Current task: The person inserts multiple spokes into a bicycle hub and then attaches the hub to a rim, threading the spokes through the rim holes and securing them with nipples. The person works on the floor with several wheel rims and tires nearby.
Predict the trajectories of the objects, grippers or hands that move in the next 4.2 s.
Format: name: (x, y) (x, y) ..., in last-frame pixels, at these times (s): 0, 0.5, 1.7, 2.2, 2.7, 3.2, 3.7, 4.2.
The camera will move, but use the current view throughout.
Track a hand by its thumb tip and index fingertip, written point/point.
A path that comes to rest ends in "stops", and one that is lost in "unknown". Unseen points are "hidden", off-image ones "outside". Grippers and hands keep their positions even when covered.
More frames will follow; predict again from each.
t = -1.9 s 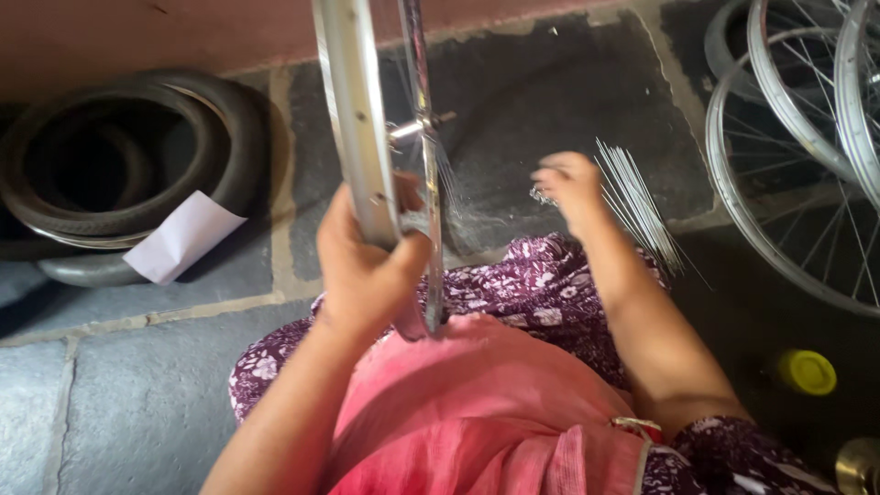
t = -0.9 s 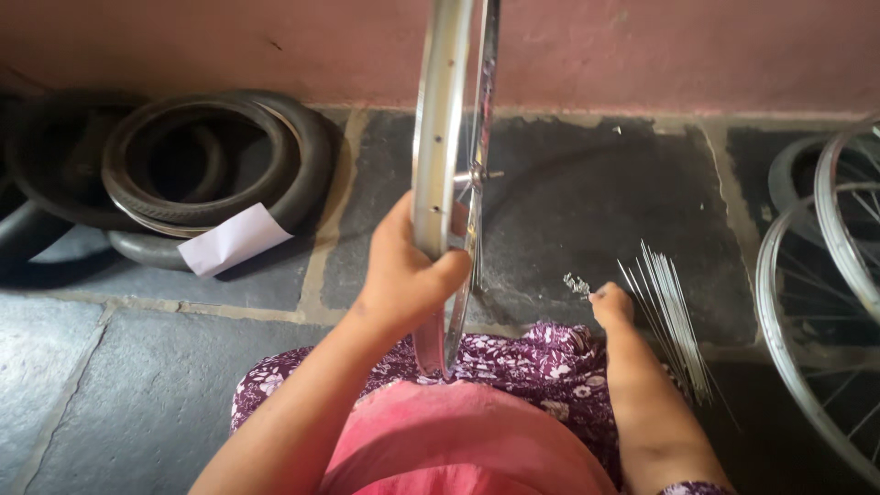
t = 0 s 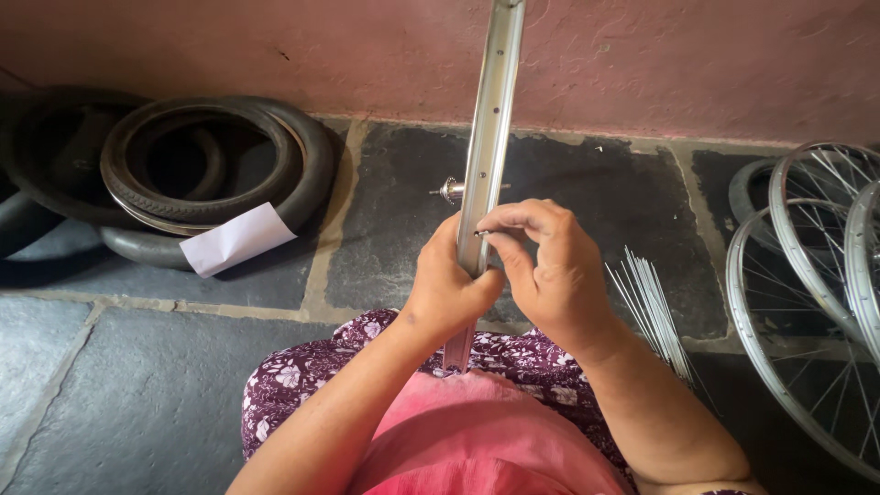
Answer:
silver bicycle rim with partly laced hub: (483, 179) (484, 178) (483, 181) (478, 175) (481, 174) (480, 175) (457, 183) (461, 187)
small metal spoke nipple: (480, 232) (475, 242) (474, 247) (473, 248) (471, 250) (469, 252) (432, 266) (444, 279)
left hand: (493, 264)/(489, 216) (495, 264)/(487, 211) (494, 270)/(492, 231) (494, 268)/(484, 242) (488, 271)/(482, 246) (489, 276)/(484, 248) (456, 292)/(460, 258) (464, 301)/(469, 264)
right hand: (488, 233)/(512, 214) (469, 263)/(479, 215) (457, 263)/(477, 229) (459, 256)/(467, 235) (457, 253)/(477, 242) (461, 264)/(477, 242) (511, 212)/(515, 206) (481, 210)/(492, 220)

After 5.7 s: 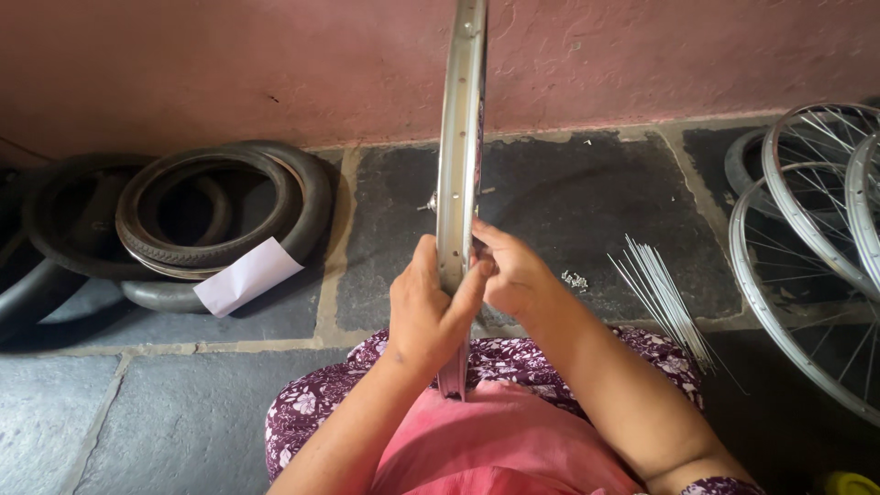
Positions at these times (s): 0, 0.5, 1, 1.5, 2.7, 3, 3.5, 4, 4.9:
silver bicycle rim with partly laced hub: (457, 193) (456, 195) (461, 207) (445, 194) (468, 201) stops
small metal spoke nipple: hidden hidden hidden hidden (477, 250) (463, 255) (465, 258) (465, 260) (466, 272)
left hand: (482, 266)/(456, 260) (479, 264)/(453, 262) (481, 291)/(479, 264) (443, 248)/(449, 217) (487, 279)/(479, 245) (487, 280)/(479, 236) (486, 283)/(479, 242) (485, 283)/(478, 243) (488, 284)/(480, 254)
right hand: (466, 232)/(450, 223) (484, 224)/(476, 235) (478, 247)/(468, 254) (591, 295)/(595, 290) (491, 247)/(491, 237) (476, 257)/(472, 246) (475, 257)/(478, 248) (474, 257)/(469, 248) (452, 283)/(468, 260)

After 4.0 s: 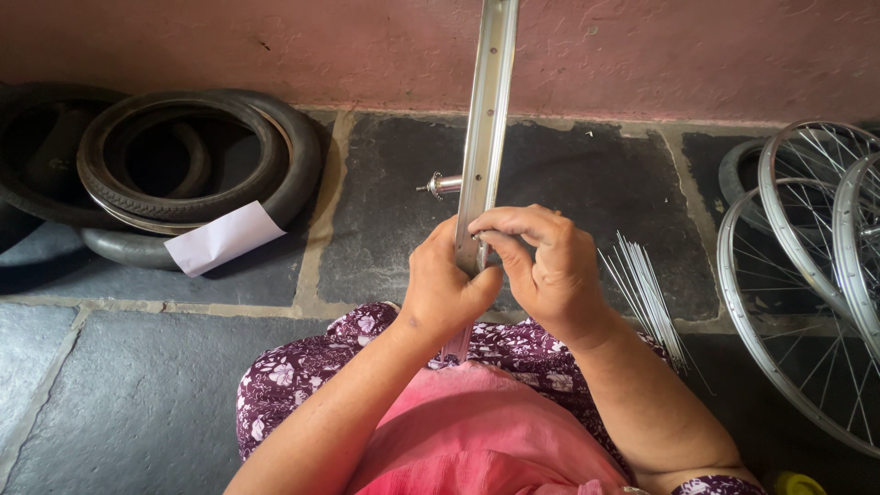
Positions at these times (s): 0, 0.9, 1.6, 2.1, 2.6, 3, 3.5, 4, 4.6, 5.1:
silver bicycle rim with partly laced hub: (481, 176) (482, 178) (471, 180) (469, 179) (465, 186) (452, 184) (443, 168) (478, 137) (456, 170) (470, 192)
small metal spoke nipple: (476, 237) (477, 249) (469, 256) (464, 257) (439, 275) (423, 287) hidden hidden hidden hidden
left hand: (488, 263)/(485, 221) (491, 264)/(486, 232) (481, 271)/(477, 242) (480, 271)/(475, 245) (475, 274)/(473, 244) (449, 304)/(457, 267) (450, 249)/(458, 204) (472, 249)/(462, 231) (480, 243)/(454, 207) (497, 304)/(470, 267)
right hand: (485, 234)/(481, 224) (460, 259)/(481, 236) (448, 263)/(470, 241) (456, 268)/(466, 243) (454, 265)/(470, 254) (480, 211)/(491, 216) (464, 211)/(473, 218) (446, 249)/(440, 236) (465, 280)/(449, 278) (483, 231)/(463, 240)

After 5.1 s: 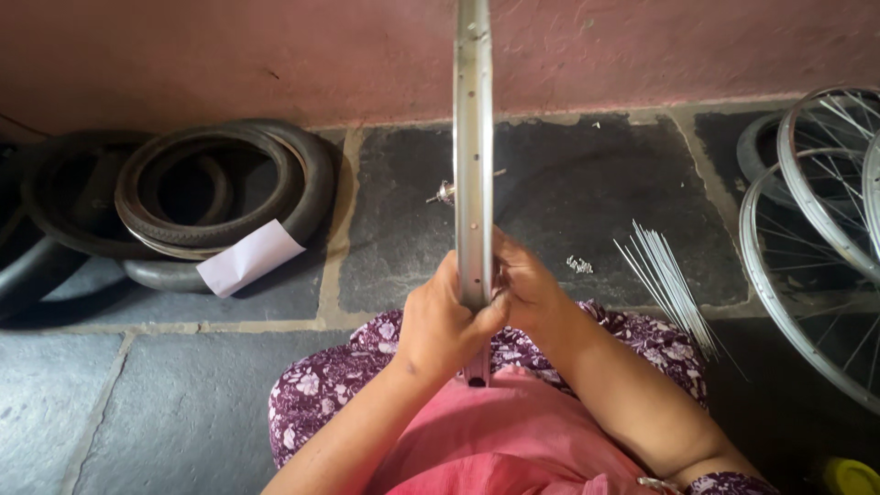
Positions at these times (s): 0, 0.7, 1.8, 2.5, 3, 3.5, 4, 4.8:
silver bicycle rim with partly laced hub: (474, 190) (473, 192) (457, 202) (474, 152) (486, 156) (475, 176) (486, 159) (492, 178)
small metal spoke nipple: hidden hidden hidden hidden hidden hidden (593, 261) (489, 251)
left hand: (508, 296)/(479, 263) (499, 290)/(460, 281) (475, 312)/(477, 256) (479, 242)/(483, 208) (492, 248)/(495, 211) (480, 258)/(491, 220) (500, 252)/(500, 218) (503, 267)/(497, 224)
right hand: (492, 227)/(473, 237) (502, 241)/(485, 240) (488, 275)/(481, 271) (588, 267)/(598, 266) (597, 266)/(603, 262) (592, 273)/(596, 267) (588, 254)/(590, 253) (499, 249)/(488, 237)

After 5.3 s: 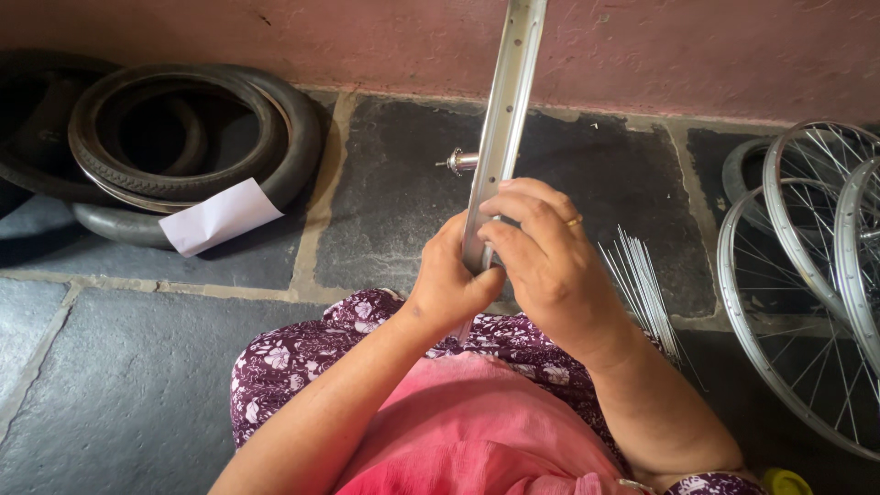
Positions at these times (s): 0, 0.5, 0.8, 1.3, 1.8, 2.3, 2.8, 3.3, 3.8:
small metal spoke nipple: (487, 241) hidden hidden hidden (478, 258) hidden hidden hidden hidden
left hand: (493, 264)/(493, 212) (498, 260)/(495, 221) (501, 261)/(494, 225) (499, 264)/(494, 226) (495, 274)/(493, 237) (493, 279)/(487, 247) stops
right hand: (498, 247)/(488, 230) (493, 253)/(483, 229) (490, 259)/(480, 238) (483, 264)/(476, 242) (473, 272)/(484, 256) (470, 279)/(476, 255) (476, 279)/(474, 259) (476, 277)/(483, 265) (480, 283)/(478, 265)

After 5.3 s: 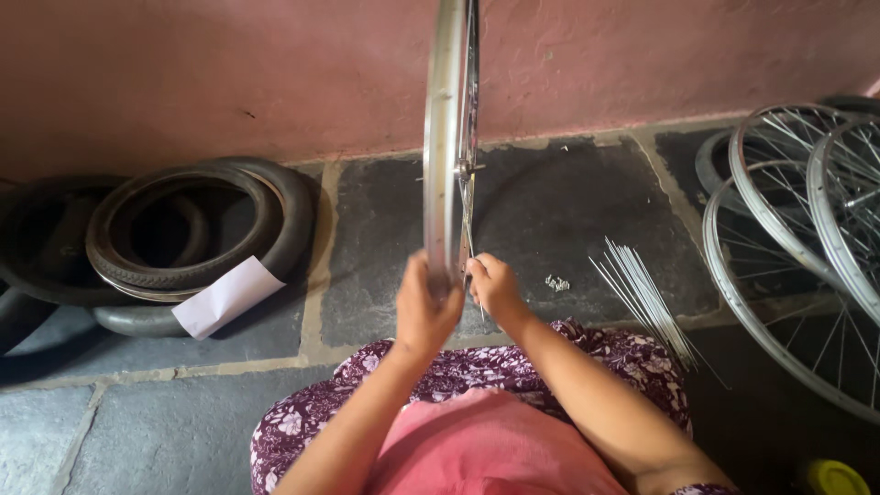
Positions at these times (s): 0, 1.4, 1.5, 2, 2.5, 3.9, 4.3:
silver bicycle rim with partly laced hub: (447, 172) (441, 217) (441, 220) (433, 215) (439, 196) (450, 215) (455, 212)
small metal spoke nipple: hidden hidden hidden hidden (572, 286) (441, 280) hidden
left hand: (460, 273)/(433, 241) (471, 294)/(435, 268) (466, 309)/(442, 270) (439, 292)/(441, 255) (442, 273)/(444, 237) (480, 297)/(468, 268) (480, 299)/(469, 271)
right hand: (470, 261)/(465, 273) (460, 245)/(453, 257) (459, 247)/(449, 257) (576, 276)/(578, 267) (570, 288)/(571, 278) (464, 295)/(449, 281) (462, 307)/(453, 292)

